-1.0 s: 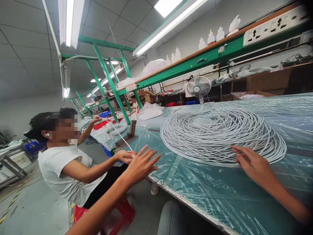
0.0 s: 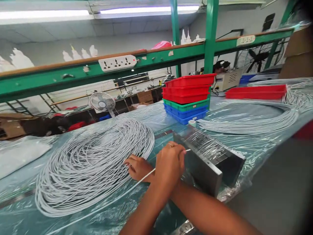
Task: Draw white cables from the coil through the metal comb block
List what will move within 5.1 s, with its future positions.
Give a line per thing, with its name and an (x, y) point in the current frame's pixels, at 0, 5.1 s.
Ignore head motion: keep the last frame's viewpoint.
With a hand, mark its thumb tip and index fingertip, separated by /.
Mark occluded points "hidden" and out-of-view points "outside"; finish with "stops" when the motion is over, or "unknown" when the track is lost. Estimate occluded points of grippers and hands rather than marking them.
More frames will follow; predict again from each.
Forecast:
left hand: (182, 150)/(183, 151) outside
right hand: (130, 165)/(124, 165) (131, 117)/(132, 114)

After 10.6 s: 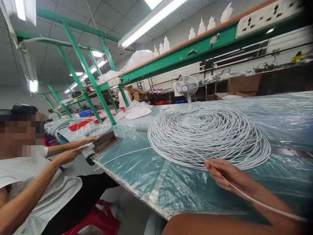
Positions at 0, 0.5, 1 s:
white cable: (215, 170) (191, 193) hidden

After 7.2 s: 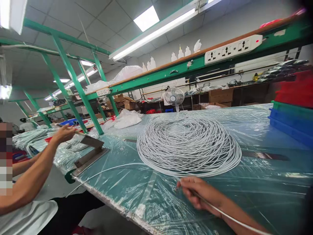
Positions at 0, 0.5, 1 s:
white cable: (188, 187) (212, 201) hidden
right hand: (180, 179)/(180, 185) (266, 138)/(257, 147) (230, 125)/(233, 114)

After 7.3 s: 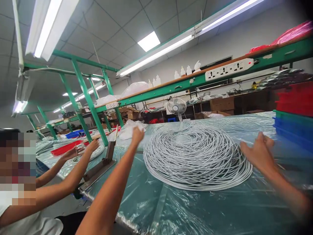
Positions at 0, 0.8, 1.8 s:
white cable: hidden (90, 168) (250, 184)
left hand: (146, 131)/(143, 129) (124, 181)/(122, 164) outside

